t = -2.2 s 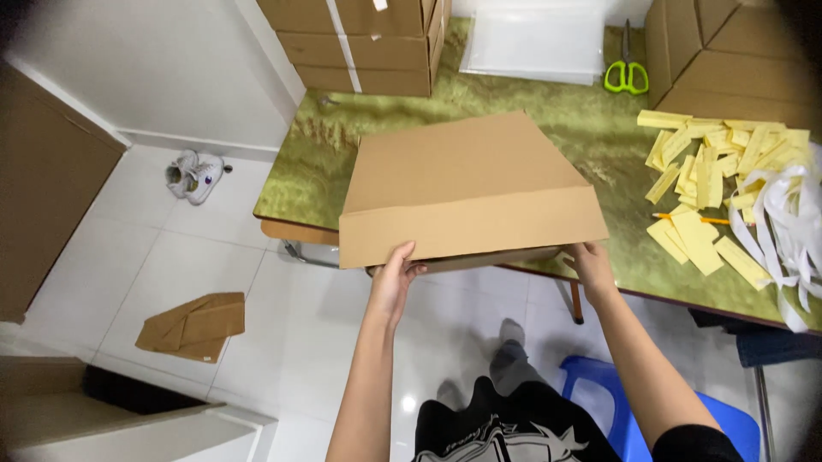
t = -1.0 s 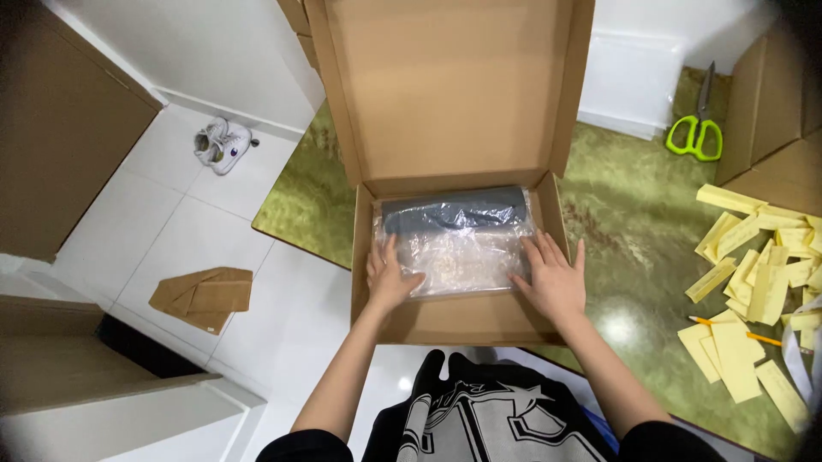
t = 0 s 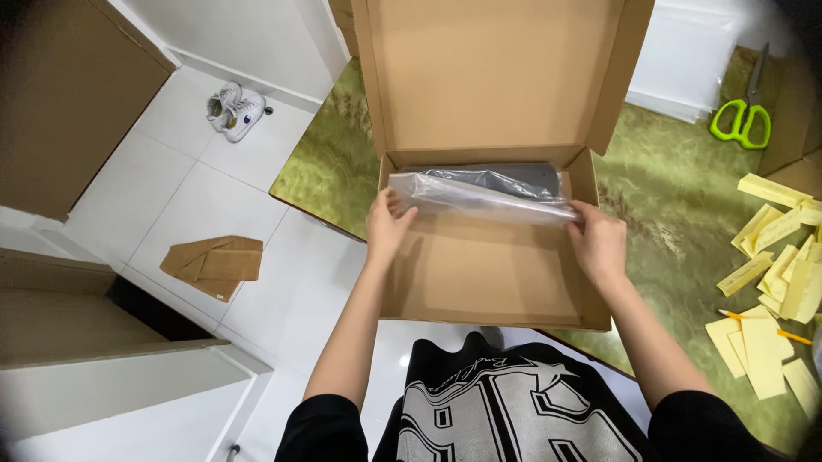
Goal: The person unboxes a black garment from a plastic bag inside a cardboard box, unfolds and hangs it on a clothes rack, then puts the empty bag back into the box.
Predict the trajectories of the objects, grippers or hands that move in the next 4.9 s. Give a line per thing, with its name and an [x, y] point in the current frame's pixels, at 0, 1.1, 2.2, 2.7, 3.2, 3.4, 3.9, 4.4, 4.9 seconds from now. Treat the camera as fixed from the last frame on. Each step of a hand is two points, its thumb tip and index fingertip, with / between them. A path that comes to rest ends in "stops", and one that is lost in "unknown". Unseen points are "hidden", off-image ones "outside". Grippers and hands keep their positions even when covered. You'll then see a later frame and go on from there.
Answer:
clear plastic zip bag: [480, 195] [495, 256] [470, 301] [481, 300] [490, 291] [489, 287] [493, 290] [493, 306] [496, 336]
left hand: [417, 210]/[393, 188] [399, 249]/[396, 227] [563, 427]/[554, 428] [473, 411]/[468, 412] [367, 386]/[362, 382] [391, 389]/[424, 381] [400, 382]/[451, 401] [436, 401]/[445, 381] [411, 359]/[434, 334]
right hand: [568, 225]/[572, 202] [626, 222]/[645, 198] [576, 404]/[577, 430] [617, 379]/[629, 407] [623, 367]/[637, 391] [625, 373]/[638, 397] [637, 373]/[648, 402] [680, 399]/[661, 420] [477, 335]/[475, 311]

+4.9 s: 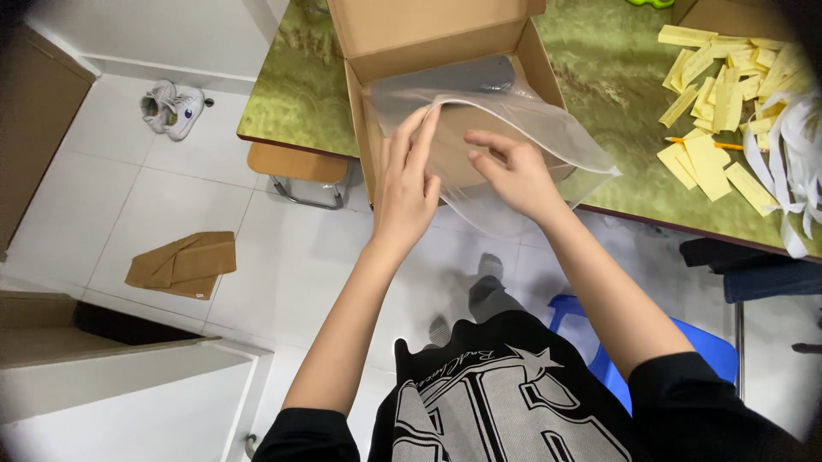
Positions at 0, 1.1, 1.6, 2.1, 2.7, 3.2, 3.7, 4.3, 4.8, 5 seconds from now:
clear plastic zip bag: [488, 151] [496, 182] [522, 163] [558, 132] [555, 133] [497, 145] [464, 153] [466, 151] [442, 143] [440, 140]
black printed T-shirt: [443, 81] [448, 86] [446, 52] [473, 53] [482, 50] [478, 62] [482, 80] [515, 79] [604, 57] [639, 51]
left hand: [419, 173]/[438, 104] [375, 104]/[381, 82] [351, 74]/[338, 108] [353, 88]/[361, 109] [322, 103]/[338, 118] [313, 119]/[315, 119] [306, 163]/[281, 170] [300, 39]/[304, 40] [292, 73]/[293, 73] [292, 81]/[291, 81]
right hand: [471, 154]/[465, 136] [435, 81]/[445, 101] [451, 60]/[449, 67] [486, 68]/[486, 76] [487, 52]/[483, 71] [478, 64]/[476, 83] [479, 90]/[473, 76] [526, 79]/[511, 72] [614, 67]/[607, 49] [645, 61]/[649, 43]

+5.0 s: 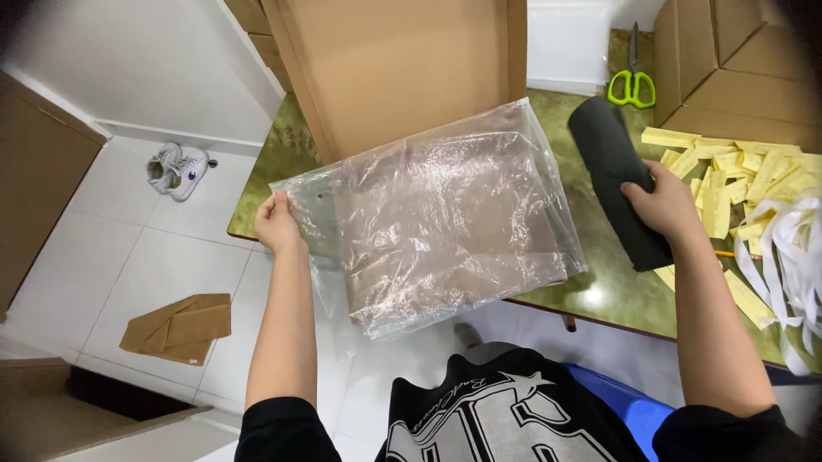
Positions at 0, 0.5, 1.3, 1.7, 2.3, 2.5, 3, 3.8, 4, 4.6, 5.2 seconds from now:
clear plastic zip bag: [434, 218] [459, 200] stops
black printed T-shirt: [622, 184] [401, 233] [251, 423] [232, 443] outside outside outside outside [234, 461] [248, 450] outside
left hand: [280, 193]/[280, 192] [394, 240]/[350, 214] [191, 443]/[218, 412] [250, 408]/[219, 417] [203, 455]/[224, 444] outside outside/[202, 450] outside/[212, 442] [200, 459]/[219, 436] [203, 458]/[226, 423] [223, 447]/[237, 434]
right hand: [629, 186]/[634, 164] [414, 252]/[414, 207] outside/[273, 400] outside/[229, 434] outside outside/[251, 444] outside/[243, 450] outside/[249, 442] outside/[245, 459] outside/[269, 427] outside

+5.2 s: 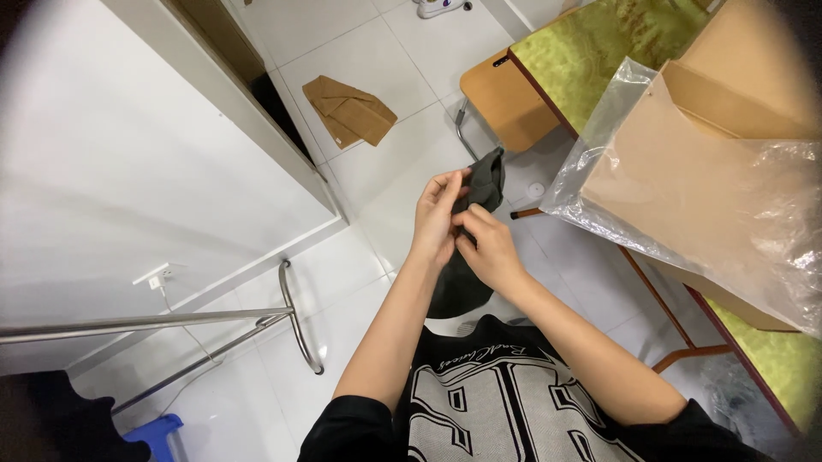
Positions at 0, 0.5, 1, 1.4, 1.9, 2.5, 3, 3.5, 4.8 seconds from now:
black printed T-shirt: [465, 231] [476, 219] [524, 210] [635, 268] outside outside outside outside hidden
left hand: [458, 171]/[462, 175] [471, 187]/[469, 189] [456, 163]/[458, 166] [580, 184]/[570, 192] [778, 357]/[771, 347] outside unknown
right hand: [461, 234]/[452, 226] [487, 204]/[517, 198] [620, 204]/[610, 204] [764, 285]/[753, 288] outside outside unknown

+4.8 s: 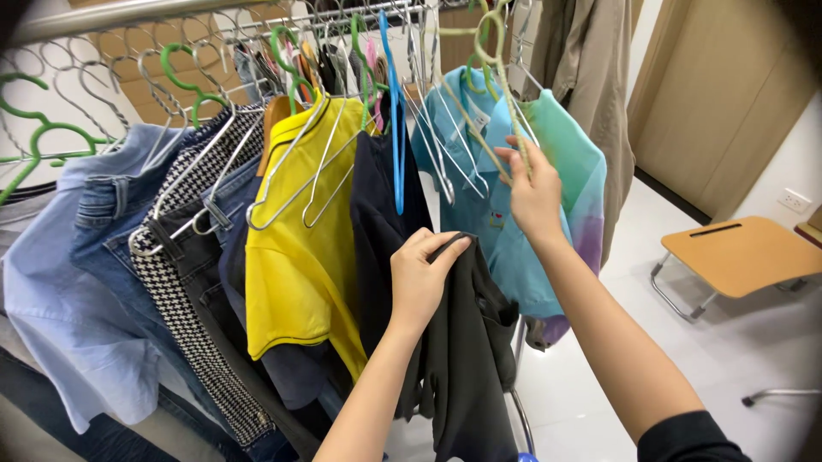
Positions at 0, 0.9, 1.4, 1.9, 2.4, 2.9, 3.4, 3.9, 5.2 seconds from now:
black printed T-shirt: [462, 346] [543, 377] [541, 383] [506, 387] [496, 382] [509, 382] [511, 392] [510, 392] [486, 261]
pale green plastic hanger: [498, 109] [637, 271] [655, 297] [588, 330] [568, 303] [569, 303] [533, 306] [519, 301] [475, 69]
left hand: [466, 239]/[465, 231] [575, 290]/[574, 287] [567, 307]/[569, 305] [537, 309]/[540, 304] [451, 305]/[454, 298] [420, 303]/[425, 307] [455, 326]/[433, 327] [454, 305]/[448, 305] [442, 258]/[452, 250]
right hand: [516, 156]/[507, 139] [637, 367]/[664, 337] [798, 310]/[758, 295] [621, 297]/[611, 312] [633, 275]/[618, 290] [636, 271]/[625, 291] [554, 261]/[551, 268] [544, 277]/[543, 270] [500, 165]/[496, 137]

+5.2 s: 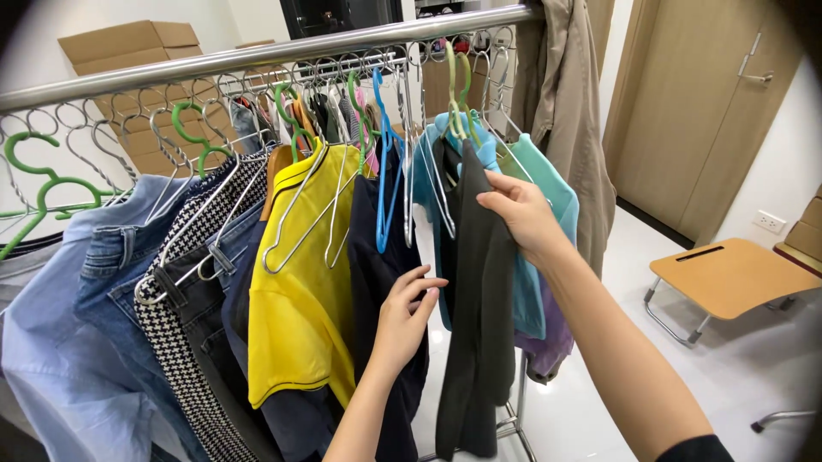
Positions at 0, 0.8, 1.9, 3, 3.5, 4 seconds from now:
black printed T-shirt: [478, 289] [451, 268] hidden hidden hidden hidden
left hand: [436, 288]/[445, 280] [430, 378]/[441, 374] unknown
right hand: [485, 198]/[479, 173] [469, 323]/[471, 323] outside outside outside unknown

